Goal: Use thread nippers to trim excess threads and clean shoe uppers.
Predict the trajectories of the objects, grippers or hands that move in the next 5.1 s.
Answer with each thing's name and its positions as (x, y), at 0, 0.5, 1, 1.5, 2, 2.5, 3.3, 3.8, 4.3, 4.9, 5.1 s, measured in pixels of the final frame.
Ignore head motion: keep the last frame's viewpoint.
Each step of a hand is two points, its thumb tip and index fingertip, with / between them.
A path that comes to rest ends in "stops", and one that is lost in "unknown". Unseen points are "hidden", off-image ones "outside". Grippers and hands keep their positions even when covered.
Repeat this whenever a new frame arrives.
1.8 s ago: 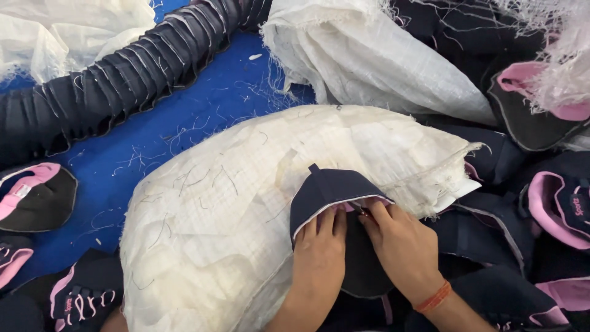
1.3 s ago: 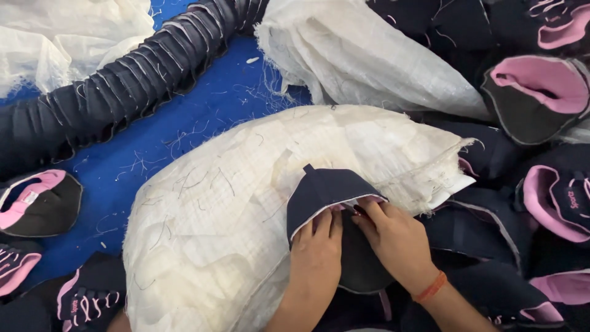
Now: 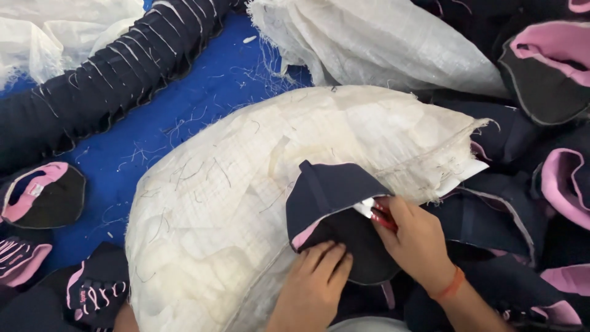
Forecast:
red-handled thread nippers: (376, 214) (390, 214) (435, 220) (436, 188) hidden hidden outside (378, 146) (352, 201) stops
navy shoe upper with pink lining: (343, 221) (354, 214) (291, 221) (376, 223) hidden hidden hidden hidden hidden hidden hidden
navy shoe upper with pink lining: hidden hidden hidden hidden hidden outside outside (291, 186) (298, 230) stops
left hand: (340, 277)/(345, 252) (323, 234)/(319, 215) (245, 230)/(241, 206) (314, 282)/(312, 263) (370, 226)/(366, 183) (335, 159)/(335, 145) (327, 159)/(329, 150) (250, 219)/(254, 202) (303, 314)/(299, 313) (305, 216)/(308, 210) (295, 216)/(299, 208)
right hand: (373, 222)/(381, 206) (383, 221)/(389, 209) (405, 217)/(407, 224) (439, 205)/(408, 202) (515, 285)/(520, 259) (584, 12)/outside outside (374, 162)/(358, 170) (328, 216)/(339, 184) (331, 217)/(347, 190) (330, 220)/(344, 191)

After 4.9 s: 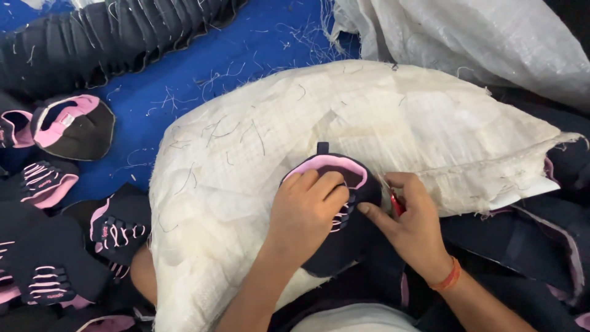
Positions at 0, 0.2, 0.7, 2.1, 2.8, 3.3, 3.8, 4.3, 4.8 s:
red-handled thread nippers: (394, 199) (389, 199) (362, 195) (394, 191) (357, 194) (349, 198) (358, 195) (350, 194) (338, 195)
left hand: (339, 203)/(343, 198) (328, 201)/(336, 194) (323, 201)/(331, 192) (357, 207)/(361, 197) (318, 198)/(330, 192) (320, 202)/(332, 194) (232, 208)/(257, 209) (276, 202)/(273, 198) (309, 192)/(307, 179)
right hand: (361, 207)/(385, 181) (360, 209)/(382, 182) (367, 214)/(379, 187) (374, 193)/(377, 179) (369, 214)/(374, 193) (368, 204)/(363, 189) (370, 209)/(376, 192) (357, 214)/(360, 188) (352, 212)/(352, 188)

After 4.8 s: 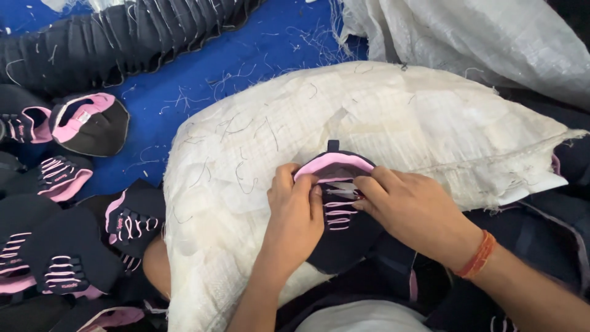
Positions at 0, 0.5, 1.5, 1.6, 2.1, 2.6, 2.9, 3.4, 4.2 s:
red-handled thread nippers: (347, 192) (336, 201) (359, 176) (358, 176) (352, 179) (334, 198) (352, 180) (357, 178) (450, 195)
navy shoe upper with pink lining: (337, 210) (332, 212) (341, 208) (343, 207) (341, 207) (337, 212) (329, 207) (333, 206) (347, 199)
left hand: (318, 189)/(316, 177) (314, 193)/(315, 192) (311, 209)/(321, 193) (318, 207)/(330, 191) (322, 203)/(324, 191) (313, 203)/(319, 196) (247, 199)/(245, 194) (310, 215)/(284, 185) (387, 278)/(383, 238)
right hand: (359, 208)/(360, 185) (354, 218)/(347, 191) (363, 194)/(373, 167) (362, 195)/(374, 166) (362, 197)/(370, 175) (354, 209)/(363, 199) (364, 200)/(367, 180) (345, 191)/(356, 157) (416, 210)/(415, 190)

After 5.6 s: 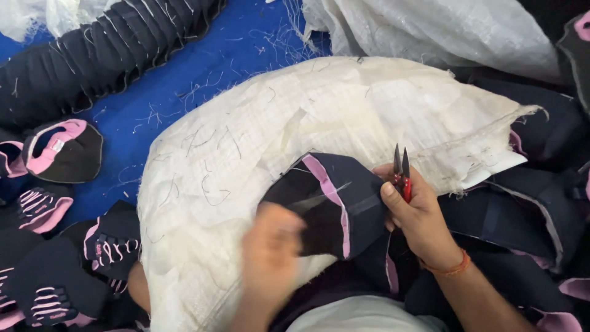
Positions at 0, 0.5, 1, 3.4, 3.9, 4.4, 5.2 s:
red-handled thread nippers: (402, 175) (421, 170) (371, 191) hidden (312, 224) (294, 226) (288, 226)
navy shoe upper with pink lining: (324, 207) (342, 207) (333, 204) (308, 214) (285, 233) stops
left hand: (276, 223)/(284, 219) (308, 175)/(306, 162) (258, 216)/(258, 218) (279, 271)/(274, 268) (256, 254)/(253, 253) (250, 248)/(246, 253) (145, 272)/(132, 275)
right hand: (384, 185)/(376, 174) (397, 178)/(396, 164) (365, 199)/(370, 175) (334, 248)/(328, 232) (317, 236)/(318, 217) (293, 243)/(308, 222) (291, 241)/(300, 222)

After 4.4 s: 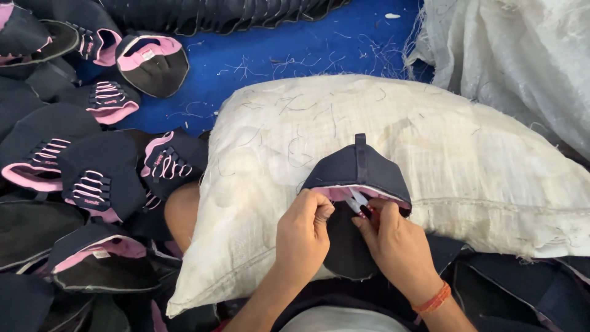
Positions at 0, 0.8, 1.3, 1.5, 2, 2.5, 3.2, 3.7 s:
red-handled thread nippers: (362, 207) (358, 203) (364, 201) (359, 199) (350, 192) (355, 201) (363, 218) (360, 217)
navy shoe upper with pink lining: (356, 207) (351, 206) (355, 204) (355, 206) (358, 206) (353, 208) (382, 218) (393, 217)
left hand: (326, 205)/(324, 207) (232, 182)/(222, 179) (329, 195)/(333, 181) (328, 195)/(333, 179) (336, 196)/(335, 181) (282, 173)/(278, 156) (336, 197)/(332, 199) (326, 204)/(332, 199)
right hand: (355, 222)/(377, 208) (356, 218)/(371, 205) (358, 216)/(377, 203) (355, 214)/(373, 201) (351, 208)/(366, 204) (354, 215)/(373, 207) (358, 235)/(378, 214) (359, 237)/(375, 220)

